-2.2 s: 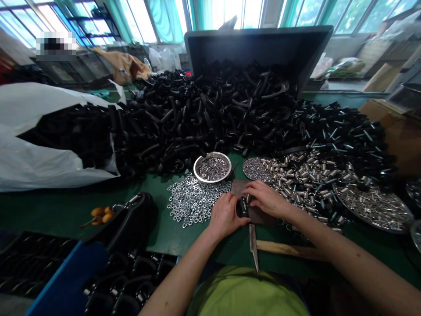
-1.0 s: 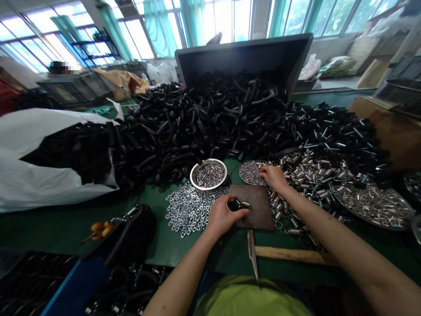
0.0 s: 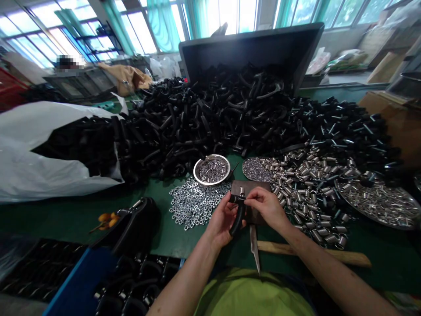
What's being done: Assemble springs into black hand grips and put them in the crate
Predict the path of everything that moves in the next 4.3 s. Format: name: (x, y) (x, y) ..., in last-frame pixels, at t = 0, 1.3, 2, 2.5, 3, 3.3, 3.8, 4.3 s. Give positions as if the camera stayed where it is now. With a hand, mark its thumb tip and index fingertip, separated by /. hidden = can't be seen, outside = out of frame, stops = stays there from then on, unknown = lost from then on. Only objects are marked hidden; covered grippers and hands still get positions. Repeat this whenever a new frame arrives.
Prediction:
black grip handle with spring: (239, 213) (245, 207) (245, 207) (236, 199) (267, 217) (265, 218) (258, 219) (260, 230)
black hooked grip handle: hidden hidden hidden hidden hidden hidden (219, 192) (239, 209)
wooden-handled hammer: (289, 250) (292, 245) (277, 204) (292, 259) (302, 250) stops
left hand: (230, 193)/(242, 200) (250, 220)/(243, 200) (251, 220)/(243, 201) (248, 207)/(234, 193) (218, 169)/(220, 161) (194, 142)/(197, 139) (234, 193)/(224, 180) (271, 231)/(249, 207)
right hand: (246, 200)/(247, 202) (285, 251)/(283, 250) (275, 207)/(267, 195) (282, 255)/(273, 237) (261, 201)/(259, 202) (261, 202)/(260, 205) (263, 194)/(255, 198) (264, 208)/(257, 212)

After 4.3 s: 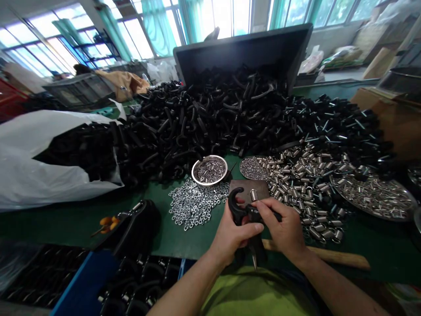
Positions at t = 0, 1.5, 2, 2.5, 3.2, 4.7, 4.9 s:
black grip handle with spring: (256, 226) (252, 225) (250, 205) (251, 208) stops
black hooked grip handle: (236, 207) (237, 213) (237, 206) (237, 207) (237, 207) (242, 191) (241, 191)
wooden-handled hammer: (303, 252) (303, 252) (303, 252) (303, 252) (303, 252) (290, 247) (292, 250)
left hand: (264, 226)/(245, 205) (253, 228)/(240, 195) (224, 180)/(224, 175) (209, 171)/(209, 171) (212, 174)/(212, 172) (245, 197)/(246, 198) (243, 200)/(246, 199)
right hand: (258, 204)/(252, 208) (243, 207)/(241, 209) (236, 181)/(239, 183) unknown

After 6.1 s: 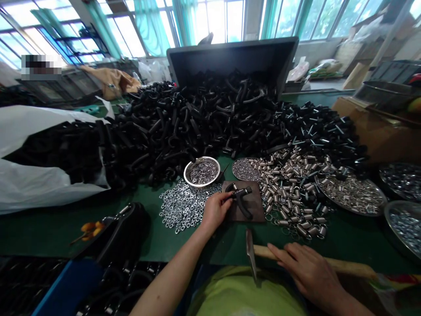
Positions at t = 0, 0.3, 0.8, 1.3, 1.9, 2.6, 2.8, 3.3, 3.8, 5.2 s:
black grip handle with spring: (241, 202) (242, 212) (240, 208) (234, 208) (233, 209) (233, 209) (233, 209) (233, 209) (237, 207) (239, 209)
black hooked grip handle: (230, 190) (231, 197) (231, 193) (249, 205) (249, 213) (249, 213) (249, 213) (249, 213) (248, 215) (249, 217)
wooden-handled hammer: (291, 258) (292, 247) (298, 241) (295, 247) (290, 244) (290, 244) (290, 244) (290, 244) (290, 244) (274, 202)
left hand: (230, 200)/(233, 194) (231, 208)/(231, 198) (231, 206)/(233, 197) (252, 217)/(250, 207) (246, 171)/(247, 171) (246, 169)/(247, 169) (245, 170)/(245, 169) (234, 189)/(232, 192) (244, 202)/(243, 201) (247, 204)/(243, 201)
right hand: (284, 262)/(268, 245) (282, 243)/(268, 226) (286, 239)/(274, 222) (285, 248)/(278, 233) (253, 171)/(251, 172) (254, 176)/(250, 175) (250, 184)/(248, 184) (245, 188)/(244, 189) (246, 191)/(244, 188) (274, 204)/(267, 193)

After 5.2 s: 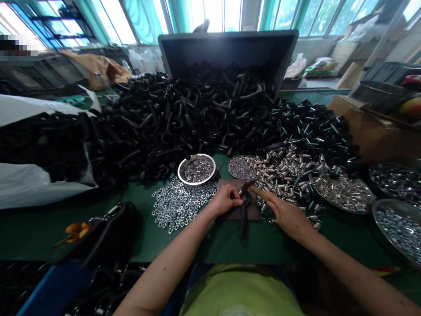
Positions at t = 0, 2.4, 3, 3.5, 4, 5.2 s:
wooden-handled hammer: (270, 200) (268, 238) stops
stack of assembled black hand grips: (113, 233) (106, 228) (81, 230) (110, 228) (48, 277) outside
left hand: (243, 201)/(239, 199) (74, 214)/(99, 226) (65, 242)/(92, 229) (122, 252)/(131, 237) (76, 299)/(81, 271) outside
right hand: (270, 202)/(263, 191) (146, 222)/(153, 215) (71, 233)/(82, 203) unknown

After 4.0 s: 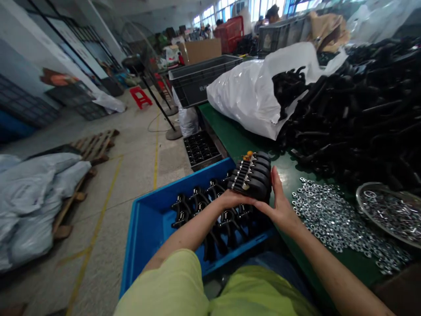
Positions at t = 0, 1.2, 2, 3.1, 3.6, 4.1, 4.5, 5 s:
stack of assembled black hand grips: (252, 177) (178, 258) (176, 256) (187, 251) (186, 246) hidden hidden hidden
left hand: (256, 204)/(256, 188) (178, 256)/(184, 257) (173, 252)/(181, 256) (189, 251)/(191, 259) (199, 232)/(196, 220) (281, 193)/(278, 183) outside outside
right hand: (254, 200)/(275, 168) (248, 223)/(245, 200) (247, 222)/(244, 201) (248, 221)/(244, 201) (251, 222)/(245, 202) (355, 306)/(339, 276) outside outside

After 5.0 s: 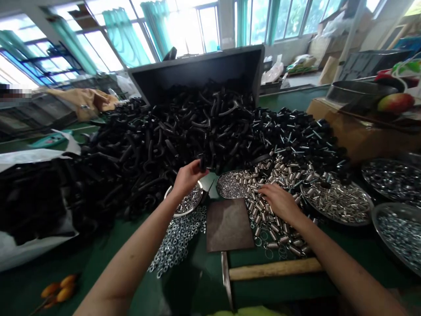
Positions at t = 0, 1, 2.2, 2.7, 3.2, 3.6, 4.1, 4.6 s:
black grip handle: (203, 165) (189, 240) (219, 281) (227, 273) (217, 262) (223, 265) (223, 259) (213, 250)
steel coil spring: (258, 190) (231, 241) (228, 256) (232, 251) (222, 230) (228, 237) (230, 239) (217, 225)
left hand: (208, 172)/(205, 162) (182, 244)/(190, 238) (233, 270)/(229, 261) (245, 283)/(238, 275) (222, 245)/(228, 242) (219, 243)/(233, 256) (232, 255)/(232, 258) (212, 230)/(224, 239)
right hand: (267, 196)/(259, 193) (229, 245)/(229, 239) (226, 260)/(222, 253) (229, 254)/(224, 251) (267, 239)/(267, 242) (236, 248)/(235, 253) (229, 250)/(222, 252) (266, 195)/(258, 194)

